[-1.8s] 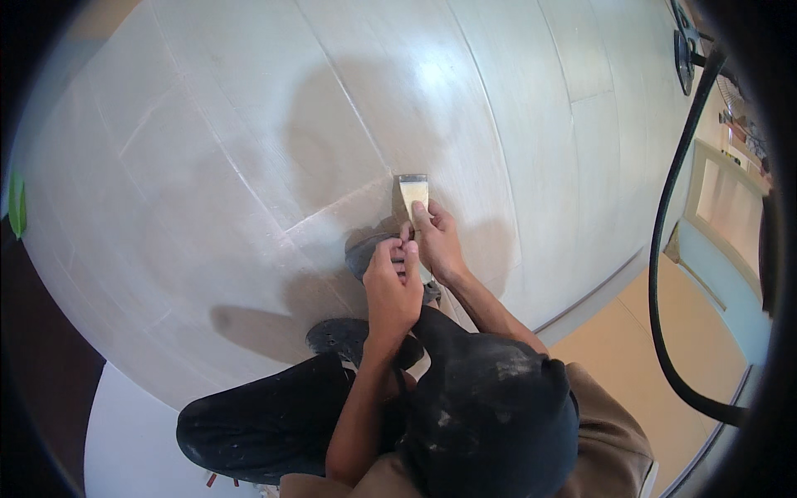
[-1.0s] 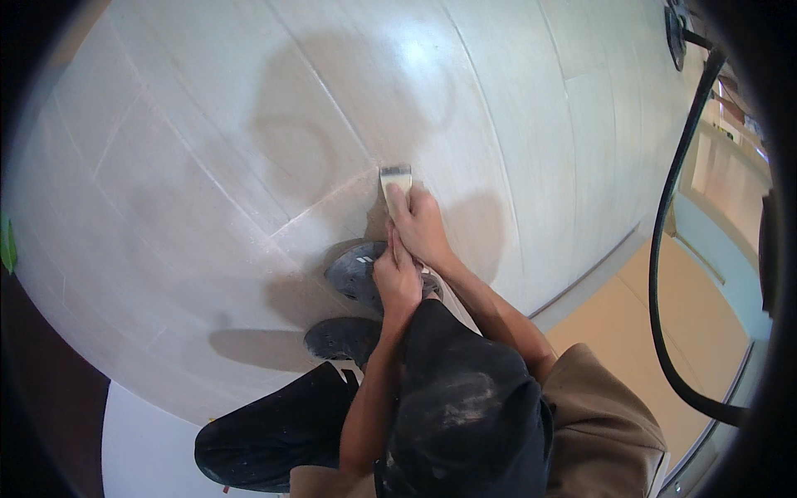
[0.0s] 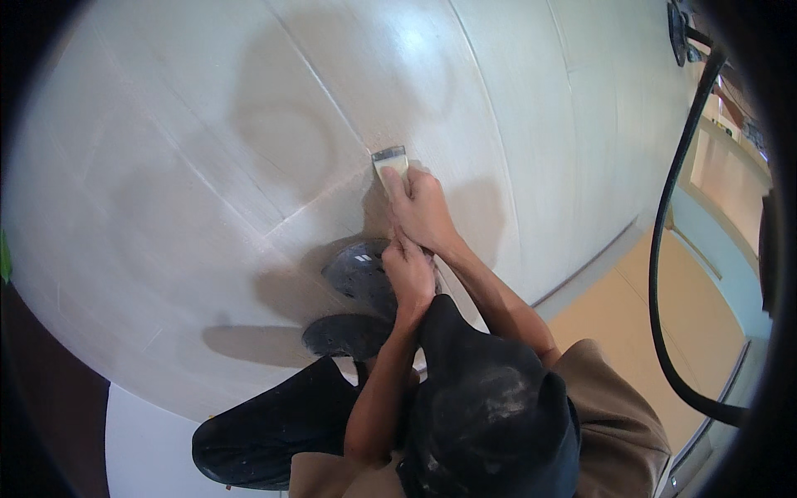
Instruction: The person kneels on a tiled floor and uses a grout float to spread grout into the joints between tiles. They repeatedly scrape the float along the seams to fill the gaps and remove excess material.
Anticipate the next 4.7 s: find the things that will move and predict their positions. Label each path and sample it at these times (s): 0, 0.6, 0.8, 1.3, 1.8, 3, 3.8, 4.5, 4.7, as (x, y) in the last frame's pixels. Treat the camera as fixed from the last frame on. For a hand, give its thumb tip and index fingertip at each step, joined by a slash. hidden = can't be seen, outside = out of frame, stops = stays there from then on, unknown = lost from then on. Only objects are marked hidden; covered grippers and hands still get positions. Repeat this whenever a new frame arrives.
cream-handled scraper with metal blade: (397, 186) (402, 180) (387, 158) (386, 149) (352, 77) (328, 32) (313, 27) outside (307, 16)
left hand: (396, 220)/(423, 229) (388, 206)/(416, 218) (383, 197)/(408, 205) (375, 177)/(404, 192) (348, 124)/(389, 149) (326, 84)/(354, 93) (304, 71)/(344, 82) (285, 9)/(317, 14) (295, 34)/(326, 41)
right hand: (386, 166)/(401, 186) (390, 157)/(397, 185) (375, 139)/(391, 164) (364, 116)/(383, 143) (338, 66)/(353, 94) (303, 24)/(329, 48) (302, 23)/(322, 43) outside (285, 4)/(300, 12)

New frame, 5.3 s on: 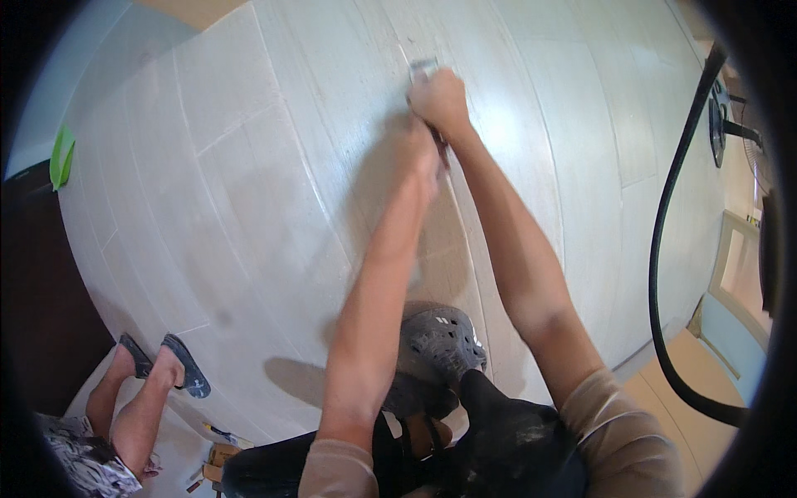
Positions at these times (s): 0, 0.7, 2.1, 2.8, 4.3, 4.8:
cream-handled scraper with metal blade: (430, 96) hidden (496, 271) (493, 261) (417, 108) (412, 60)
left hand: (425, 101)/(445, 115) (432, 8)/(450, 26) (488, 307)/(488, 302) (485, 295)/(502, 309) (287, 183)/(270, 188) (228, 176)/(213, 144)
right hand: (420, 68)/(433, 81) outside (497, 263)/(490, 264) (494, 253)/(490, 266) (404, 90)/(413, 110) (405, 31)/(414, 52)

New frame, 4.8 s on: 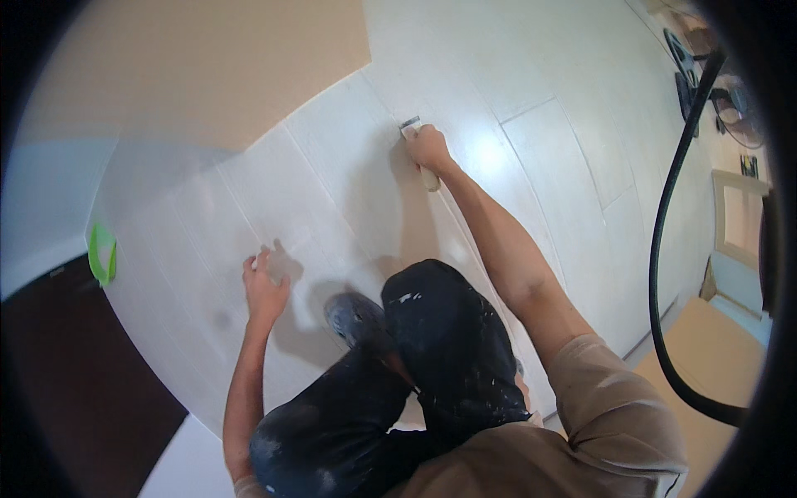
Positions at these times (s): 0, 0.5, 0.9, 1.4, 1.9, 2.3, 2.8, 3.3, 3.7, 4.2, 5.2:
cream-handled scraper with metal blade: (420, 149) (453, 143) (435, 152) (413, 115) (413, 125) (407, 111) (410, 116) (457, 192) (448, 182) (442, 168) (415, 118)
left hand: (294, 274)/(271, 249) (330, 207)/(293, 162) (319, 214)/(282, 168) (326, 219)/(287, 173) (321, 223)/(283, 177) (322, 223)/(284, 177) (325, 220)/(287, 175) (323, 225)/(284, 183) (321, 226)/(282, 183) (321, 228)/(283, 182) (328, 223)/(288, 178)
right hand: (410, 125)/(419, 140) (437, 123)/(448, 141) (422, 128)/(433, 146) (402, 102)/(417, 117) (395, 101)/(410, 117) (390, 98)/(397, 106) (393, 90)/(404, 105) (438, 168)/(451, 180) (431, 157)/(445, 173) (425, 145)/(438, 158) (399, 105)/(414, 115)

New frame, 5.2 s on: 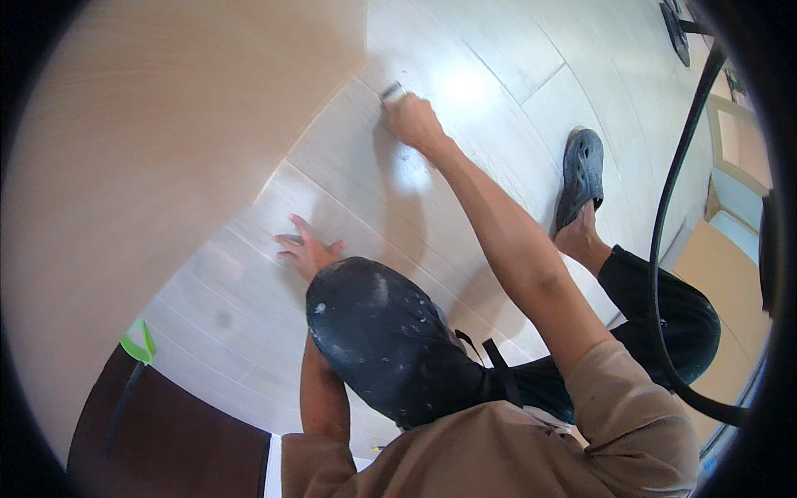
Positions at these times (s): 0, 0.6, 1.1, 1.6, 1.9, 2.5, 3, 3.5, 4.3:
cream-handled scraper with metal blade: (406, 117) (388, 100) (385, 100) (495, 220) (447, 166) (395, 156) (535, 165) (643, 187) hidden
left hand: (345, 247)/(290, 217) (342, 246)/(289, 217) (343, 244)/(288, 217) (333, 240)/(287, 219) (316, 237)/(287, 225) (317, 238)/(286, 220) (328, 240)/(286, 219) (337, 225)/(290, 204) (306, 172)/(286, 159)
right hand: (385, 109)/(402, 112) (372, 93)/(388, 99) (365, 89)/(382, 96) (475, 199)/(486, 202) (438, 159)/(452, 166) (382, 148)/(393, 148) (524, 164)/(529, 164) (640, 186)/(639, 180) (547, 299)/(545, 298)

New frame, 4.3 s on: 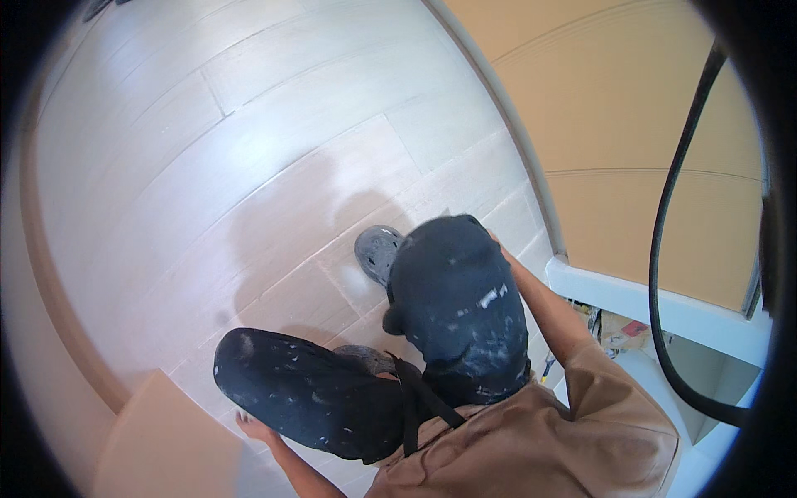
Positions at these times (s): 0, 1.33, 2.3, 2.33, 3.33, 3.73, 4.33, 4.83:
cream-handled scraper with metal blade: hidden (449, 169) (439, 151) (441, 158) (437, 151) (447, 163) (442, 155) (445, 157)
left hand: (246, 401)/(233, 406) (428, 190)/(423, 169) (427, 165)/(425, 164) (427, 169)/(426, 168) stops
right hand: (455, 234)/(455, 230) (442, 183)/(444, 171) (441, 160)/(441, 151) (441, 165)/(442, 156) (439, 159)/(443, 157) (442, 161)/(444, 158) stops

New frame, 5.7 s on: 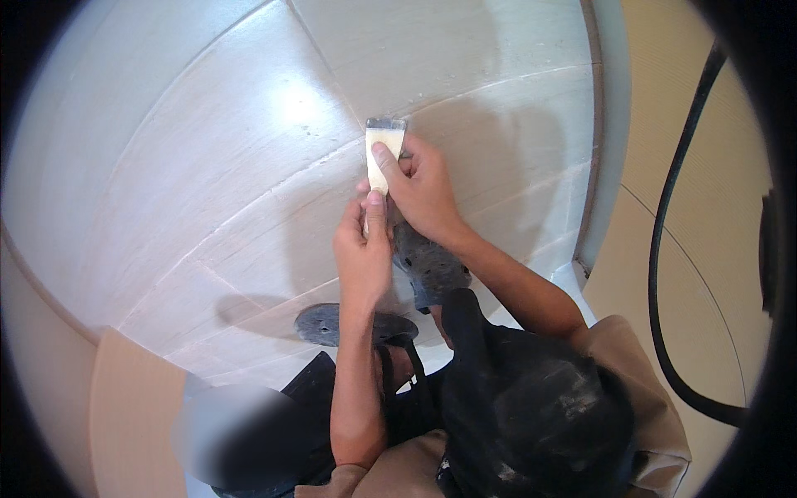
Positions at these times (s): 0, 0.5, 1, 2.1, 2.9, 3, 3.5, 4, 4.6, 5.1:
cream-handled scraper with metal blade: (382, 167) (383, 170) (371, 132) (352, 100) (316, 44) (339, 69) (323, 49) (316, 40) (383, 150) (383, 147)
left hand: (376, 197)/(391, 202) (378, 194)/(383, 210) (365, 163)/(395, 202) (336, 110)/(367, 150) (312, 72)/(342, 90) (327, 90)/(356, 109) (315, 72)/(350, 95) (296, 42)/(335, 71) (380, 179)/(408, 202) (374, 168)/(404, 198)
right hand: (376, 151)/(372, 149) (371, 138)/(370, 153) (358, 105)/(367, 125) (328, 53)/(343, 78) (303, 19)/(322, 44) (313, 26)/(333, 49) (314, 18)/(332, 41) outside/(318, 21) (372, 122)/(378, 144) (365, 109)/(370, 126)

